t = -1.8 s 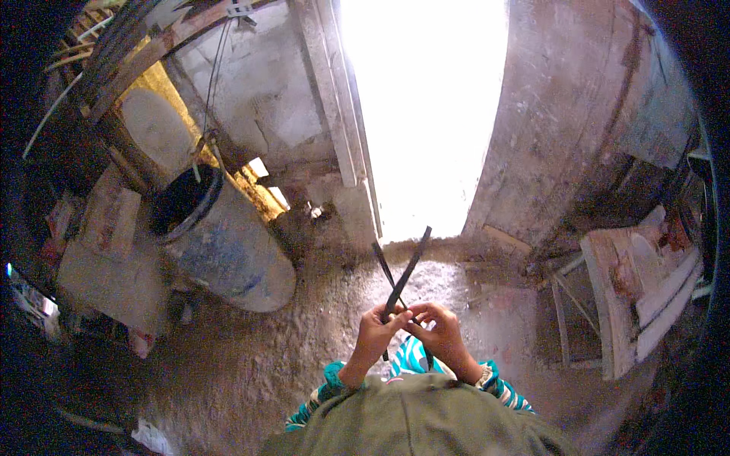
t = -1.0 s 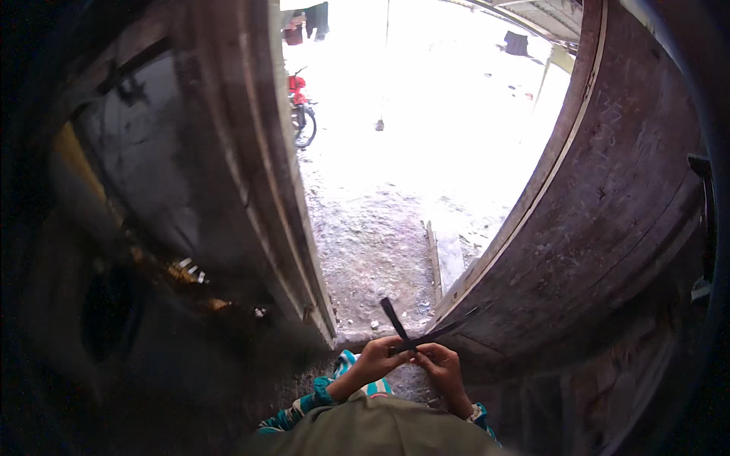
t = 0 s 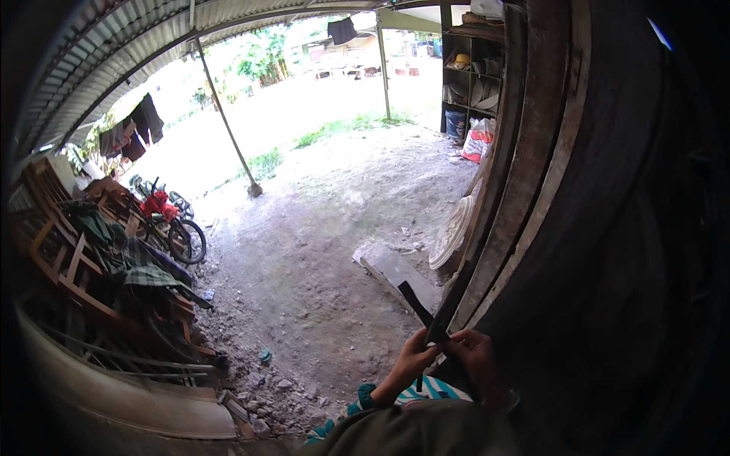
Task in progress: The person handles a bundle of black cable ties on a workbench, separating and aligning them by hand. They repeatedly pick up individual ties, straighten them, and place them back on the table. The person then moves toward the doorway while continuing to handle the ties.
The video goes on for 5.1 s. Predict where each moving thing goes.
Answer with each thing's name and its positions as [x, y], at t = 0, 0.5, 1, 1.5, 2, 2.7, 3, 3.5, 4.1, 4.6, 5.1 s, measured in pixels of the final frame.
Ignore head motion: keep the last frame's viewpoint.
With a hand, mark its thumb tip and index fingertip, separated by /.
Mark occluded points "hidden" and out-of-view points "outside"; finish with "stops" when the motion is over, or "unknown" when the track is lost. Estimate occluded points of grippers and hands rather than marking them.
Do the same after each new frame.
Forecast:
bunch of black rubber strips: [435, 331] [413, 315] [405, 316] [407, 315] [414, 311] [418, 315] [420, 322] stops
left hand: [441, 345]/[442, 334] [417, 337]/[419, 330] [407, 331]/[409, 323] [408, 332]/[410, 331] [416, 339]/[414, 333] [419, 342]/[416, 334] [420, 343]/[418, 337] [421, 343]/[422, 336] [419, 344]/[417, 337] stops
right hand: [448, 344]/[448, 342] [429, 335]/[430, 334] [417, 340]/[417, 336] [420, 341]/[421, 337] [426, 335]/[427, 332] [427, 340]/[427, 335] [431, 344]/[430, 336] [429, 349]/[428, 347] [425, 351]/[426, 344] [425, 349]/[426, 344] [430, 344]/[430, 340]

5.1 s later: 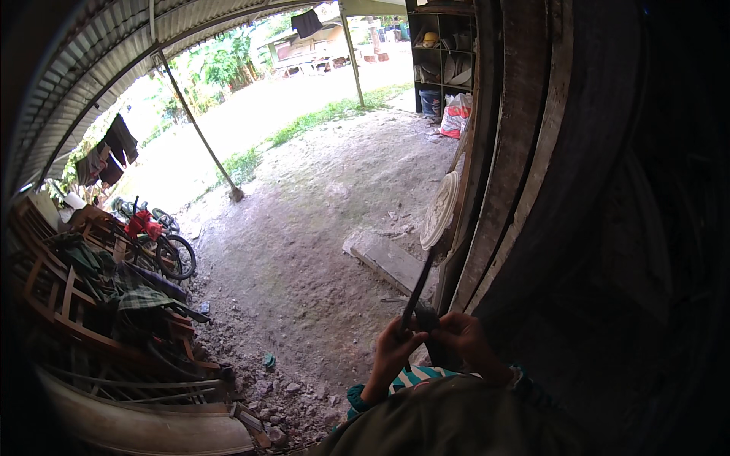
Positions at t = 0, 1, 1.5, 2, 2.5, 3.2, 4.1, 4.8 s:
bunch of black rubber strips: [419, 316] [406, 321] [387, 322] [418, 319] [436, 320] [420, 321] [422, 317] [423, 316]
left hand: [425, 334]/[418, 321] [408, 325]/[410, 322] [382, 318]/[385, 315] [414, 335]/[416, 332] [426, 337]/[428, 335] [416, 330]/[414, 333] [423, 333]/[423, 333] [430, 336]/[431, 327]
right hand: [435, 333]/[434, 329] [427, 357]/[423, 347] [424, 365]/[419, 357] [425, 349]/[424, 325] [439, 330]/[435, 326] [429, 344]/[429, 346] [435, 333]/[436, 334] [437, 334]/[436, 334]

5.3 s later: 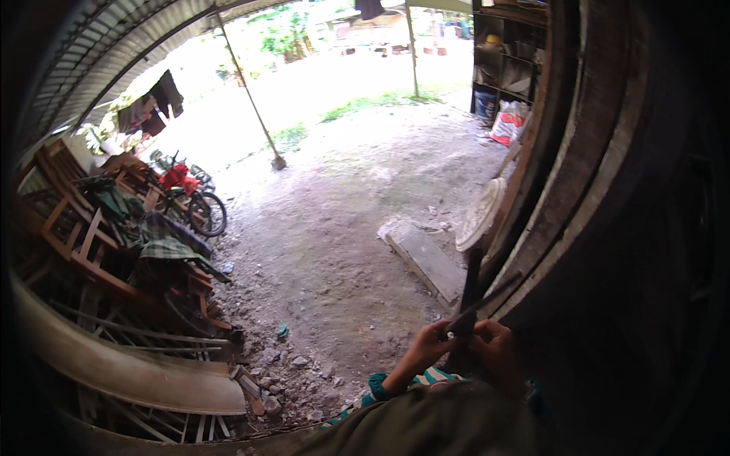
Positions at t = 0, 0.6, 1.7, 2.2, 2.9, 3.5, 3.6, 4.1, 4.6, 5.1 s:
bunch of black rubber strips: [465, 317] [462, 317] [461, 321] [462, 325] [463, 324] [423, 325] [374, 315] [391, 302] [455, 317] [459, 320]
thin black rubber strip: hidden hidden hidden hidden hidden [472, 332] [479, 328] [497, 327] stops
left hand: [462, 341]/[464, 326] [458, 333]/[464, 331] [460, 338]/[460, 330] [460, 343]/[458, 333] [460, 340]/[462, 338] [420, 335]/[423, 332] [362, 317]/[372, 309] [390, 306]/[394, 303] [454, 336]/[452, 328] [456, 341]/[455, 334]
right hand: [468, 335]/[470, 334] [470, 337]/[468, 337] [468, 340]/[468, 335] [469, 342]/[470, 336] [467, 347]/[468, 343] [483, 333]/[491, 334] [494, 329]/[502, 331] [500, 328]/[494, 316] [464, 337]/[461, 331] [463, 342]/[465, 337]

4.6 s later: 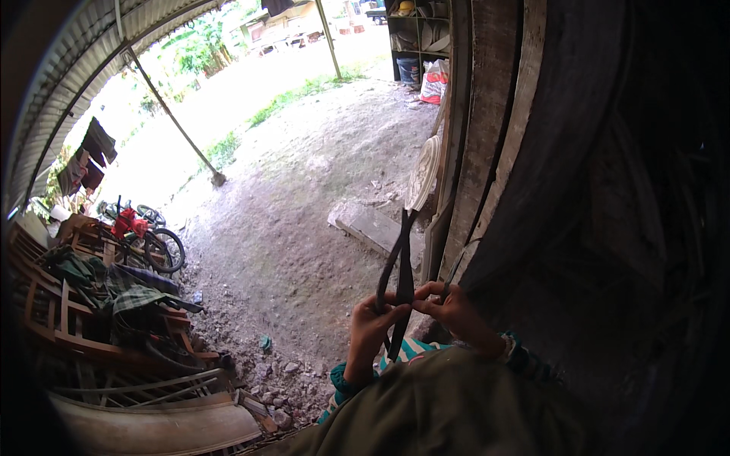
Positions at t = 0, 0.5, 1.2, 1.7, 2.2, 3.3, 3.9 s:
bunch of black rubber strips: [401, 287] [408, 290] [412, 292] [415, 293] [412, 290] [403, 296] [341, 314]
thin black rubber strip: [446, 287] [446, 288] [446, 288] [434, 287] [438, 294] [441, 289] [452, 272]
left hand: [407, 307]/[403, 299] [411, 311]/[409, 304] [416, 314]/[413, 305] [418, 313]/[420, 304] [415, 314]/[415, 307] [410, 323]/[409, 311] [338, 325]/[343, 319]
right hand: [416, 306]/[413, 301] [418, 311]/[420, 304] [421, 314]/[424, 307] [425, 313]/[428, 306] [425, 311]/[429, 308] [436, 294]/[436, 292] [453, 282]/[455, 285]

